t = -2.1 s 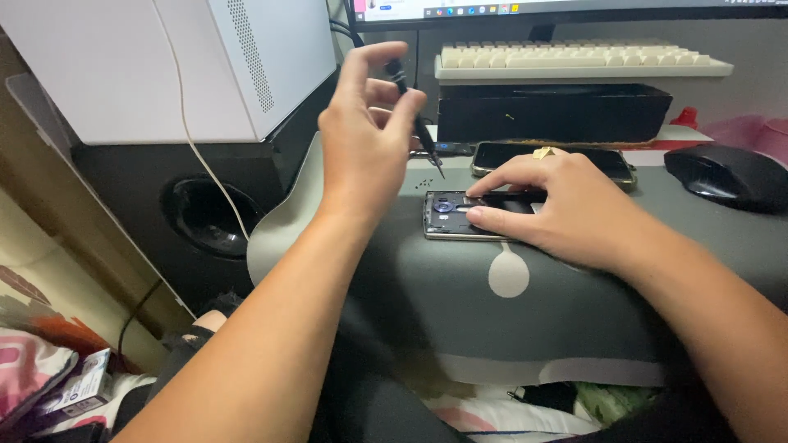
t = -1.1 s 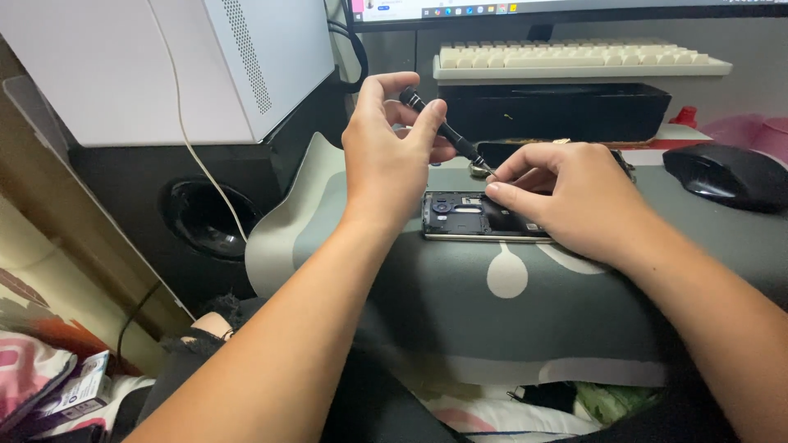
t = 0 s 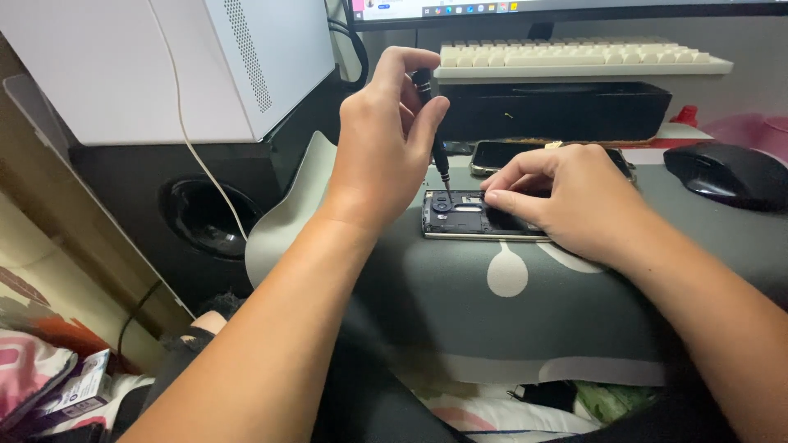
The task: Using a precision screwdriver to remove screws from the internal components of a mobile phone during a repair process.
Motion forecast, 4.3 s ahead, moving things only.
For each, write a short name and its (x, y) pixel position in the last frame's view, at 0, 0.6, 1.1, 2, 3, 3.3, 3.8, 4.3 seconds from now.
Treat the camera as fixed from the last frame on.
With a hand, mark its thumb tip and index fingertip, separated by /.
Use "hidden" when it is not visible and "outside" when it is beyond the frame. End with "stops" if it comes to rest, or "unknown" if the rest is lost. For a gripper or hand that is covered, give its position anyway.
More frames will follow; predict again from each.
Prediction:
black precision screwdriver: (435, 135) (440, 136) (448, 136) (442, 124) (479, 137) (445, 121) (456, 121) (456, 123)
left hand: (440, 102)/(437, 70) (460, 103)/(448, 72) (443, 99)/(466, 59) (446, 125)/(442, 40) (481, 141)/(488, 64) (448, 116)/(419, 58) (460, 117)/(426, 63) (458, 121)/(431, 65)
right hand: (489, 199)/(489, 205) (490, 198)/(491, 202) (490, 199)/(491, 202) (491, 198)/(493, 204) (491, 196)/(491, 204) (494, 181)/(500, 193) (494, 181)/(514, 186) (496, 185)/(513, 187)

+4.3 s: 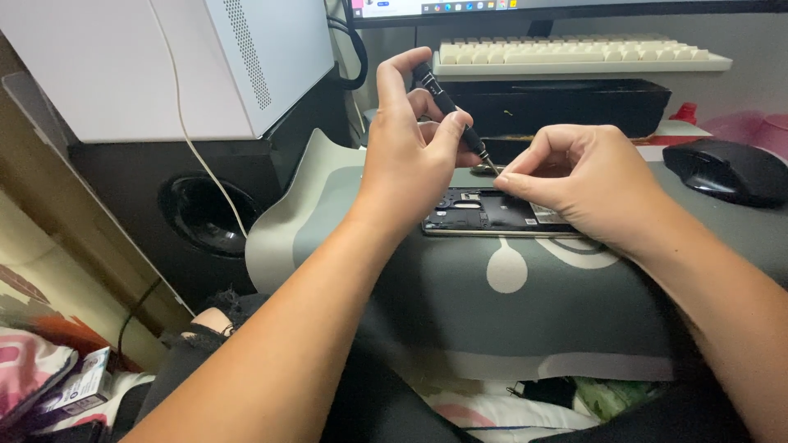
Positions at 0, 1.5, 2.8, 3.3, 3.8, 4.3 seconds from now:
black precision screwdriver: (457, 119) (475, 141) (485, 140) (462, 114) (465, 114) (437, 127)
left hand: (459, 117)/(432, 62) (485, 92)/(487, 66) (487, 116)/(505, 58) (455, 91)/(430, 52) (465, 95)/(438, 52) (439, 95)/(437, 58)
right hand: (496, 182)/(514, 184) (503, 160)/(497, 179) (497, 174)/(509, 182) (494, 179)/(508, 187) (491, 181)/(509, 190) (476, 213)/(468, 199)

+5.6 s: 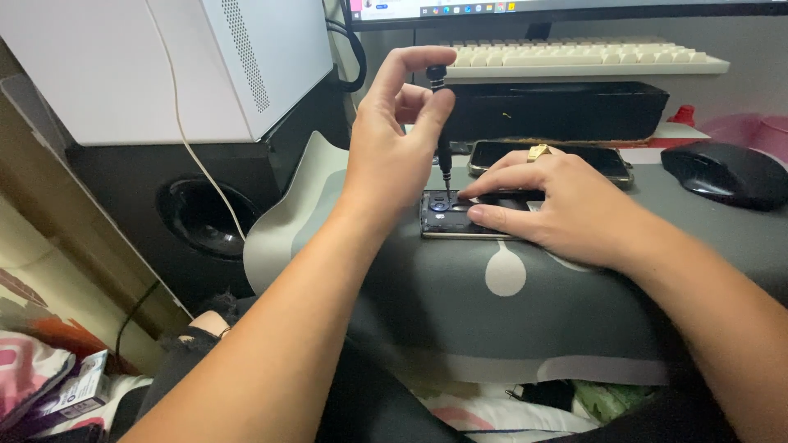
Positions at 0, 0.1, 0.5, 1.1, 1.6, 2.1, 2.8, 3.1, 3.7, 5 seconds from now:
black precision screwdriver: (442, 135) (442, 134) (442, 133) (440, 135) (444, 135) (443, 137) (406, 113) (388, 126) (433, 125) (437, 130)
left hand: (447, 96)/(452, 64) (434, 93)/(453, 59) (432, 93)/(451, 58) (435, 97)/(446, 61) (451, 111)/(454, 63) (452, 117)/(453, 68) (409, 96)/(393, 45) (384, 111)/(368, 78) (427, 104)/(396, 74) (442, 113)/(433, 68)
right hand: (472, 215)/(459, 201) (471, 214)/(461, 202) (473, 215)/(460, 203) (472, 215)/(460, 203) (473, 215)/(460, 203) (473, 215)/(460, 203) (471, 228)/(448, 203) (468, 233)/(450, 203) (482, 194)/(485, 188) (495, 191)/(499, 196)

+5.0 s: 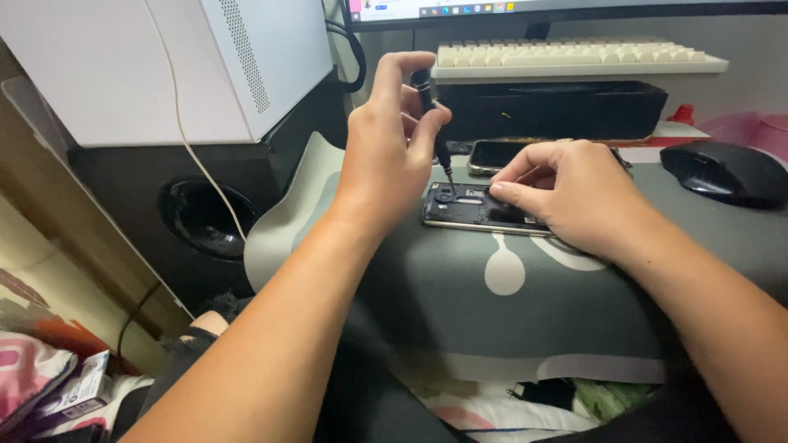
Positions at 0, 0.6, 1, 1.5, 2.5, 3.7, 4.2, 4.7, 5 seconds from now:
black precision screwdriver: (436, 130) (453, 122) (455, 124) (457, 120) (472, 142) (480, 145) stops
left hand: (441, 113)/(431, 68) (450, 103)/(426, 61) (454, 106)/(433, 63) (455, 95)/(437, 48) (475, 119)/(467, 70) (480, 116)/(485, 73) (472, 109)/(486, 69) (480, 110)/(496, 66) (508, 121)/(496, 73)
right hand: (494, 191)/(498, 195) (489, 191)/(496, 195) (488, 192)/(496, 196) (496, 198)/(483, 188) (504, 203)/(484, 192) (485, 206)/(483, 201) stops

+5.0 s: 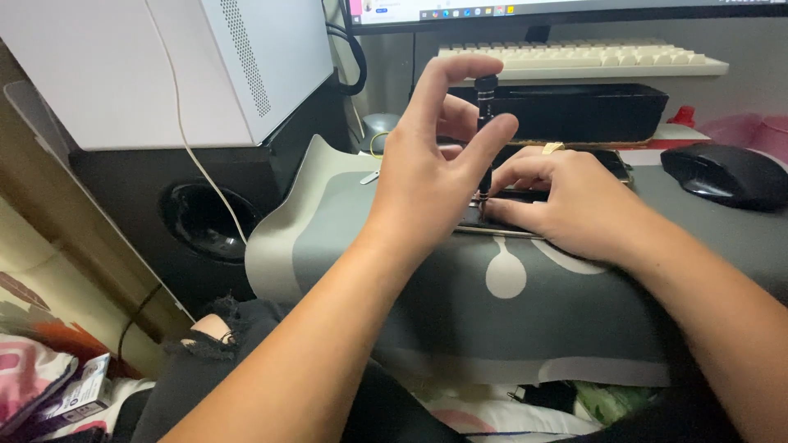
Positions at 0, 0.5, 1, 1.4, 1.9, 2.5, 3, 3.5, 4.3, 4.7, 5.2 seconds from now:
black precision screwdriver: (485, 148) (486, 147) (487, 148) (374, 122) (377, 140) (430, 140) (440, 143) (443, 143) (412, 125) (418, 148) (425, 150)
left hand: (508, 125)/(496, 77) (503, 125)/(497, 76) (500, 128)/(509, 76) (371, 106)/(352, 65) (373, 121)/(364, 87) (429, 113)/(410, 87) (440, 118)/(419, 91) (442, 118)/(424, 89) (425, 96)/(403, 54) (429, 105)/(424, 77) (442, 110)/(440, 80)
right hand: (485, 210)/(487, 206) (483, 208)/(486, 206) (487, 211)/(487, 207) (476, 219)/(474, 199) (481, 210)/(476, 196) (484, 205)/(482, 194) (489, 201)/(491, 200) (490, 201)/(493, 202) (475, 222)/(473, 197) stops

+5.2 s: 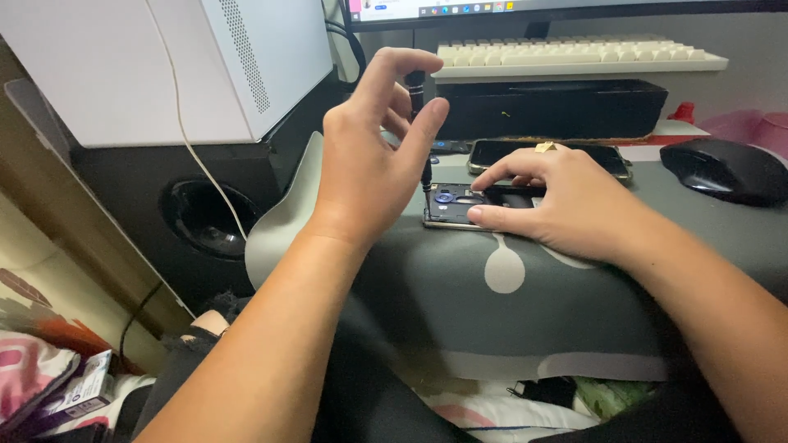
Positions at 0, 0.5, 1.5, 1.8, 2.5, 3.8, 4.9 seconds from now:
black precision screwdriver: (422, 145) (418, 142) (422, 142) (424, 142) (398, 127) (379, 126) (433, 132)
opened phone with exposed internals: (496, 207) (494, 205) (498, 203) (498, 203) (497, 207) (511, 220) (506, 219)
left hand: (439, 105)/(437, 75) (420, 96)/(433, 60) (439, 100)/(442, 66) (440, 94)/(447, 67) (398, 87)/(397, 40) (381, 117)/(365, 74) (429, 117)/(410, 77)
right hand: (474, 218)/(473, 194) (473, 219)/(475, 189) (473, 218)/(475, 185) (474, 216)/(476, 187) (473, 228)/(474, 189) (488, 243)/(485, 195) (486, 189)/(488, 197)

